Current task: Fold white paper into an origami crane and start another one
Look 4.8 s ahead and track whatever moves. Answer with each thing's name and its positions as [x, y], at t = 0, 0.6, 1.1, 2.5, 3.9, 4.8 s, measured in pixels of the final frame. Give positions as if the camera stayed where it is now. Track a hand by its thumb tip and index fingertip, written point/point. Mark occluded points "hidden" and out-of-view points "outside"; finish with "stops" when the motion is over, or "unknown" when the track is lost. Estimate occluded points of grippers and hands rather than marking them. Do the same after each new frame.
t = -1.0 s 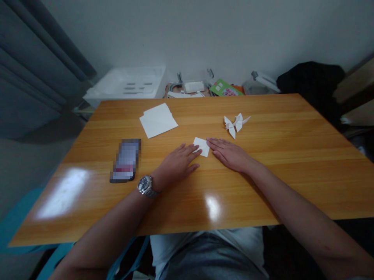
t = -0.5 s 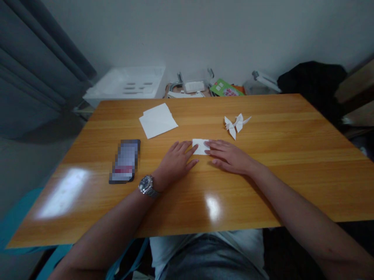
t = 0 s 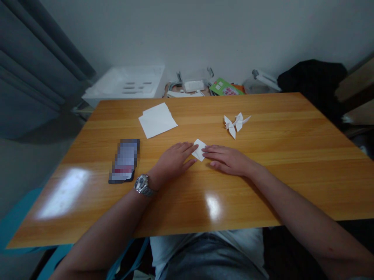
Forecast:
left hand: [196, 160]/[197, 147] [197, 162]/[199, 150] [195, 163]/[200, 150] [195, 163]/[200, 149] [195, 163]/[202, 151] [200, 165]/[202, 153]
right hand: [210, 164]/[202, 157] [208, 160]/[201, 150] [208, 160]/[199, 149] [208, 167]/[200, 158] [209, 165]/[200, 154] [210, 158]/[206, 157]

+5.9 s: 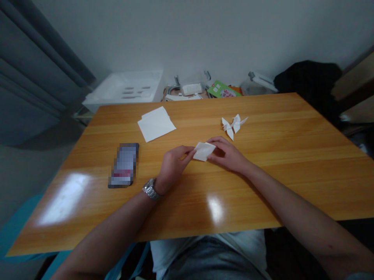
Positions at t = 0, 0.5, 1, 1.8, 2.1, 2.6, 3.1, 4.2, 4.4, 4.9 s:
small folded white paper: [203, 152] [203, 151] [204, 154] [204, 155] [203, 156] [203, 156] [207, 157] stops
left hand: [195, 152]/[195, 151] [194, 151]/[191, 145] [204, 173]/[210, 159] [203, 169]/[206, 156] [204, 168]/[206, 156] [203, 166]/[207, 156] [206, 173]/[211, 164] stops
right hand: [208, 157]/[206, 146] [211, 151]/[209, 148] [211, 152]/[207, 149] [215, 160]/[210, 156] [213, 157]/[210, 158] [213, 157]/[210, 157] [214, 154]/[213, 155] [212, 151]/[216, 152] stops

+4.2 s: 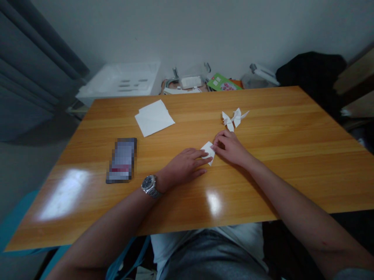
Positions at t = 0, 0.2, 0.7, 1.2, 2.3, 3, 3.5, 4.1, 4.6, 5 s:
left hand: [206, 171]/[212, 160] [206, 171]/[212, 160] [206, 170]/[213, 160] [205, 170]/[213, 162] [203, 172]/[212, 168] [205, 172]/[213, 159] stops

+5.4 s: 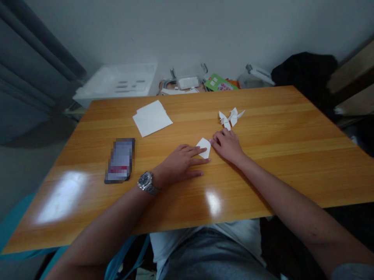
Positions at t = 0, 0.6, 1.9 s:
right hand: [211, 140]/[215, 142] [207, 148]/[216, 145] [211, 142]/[214, 143]

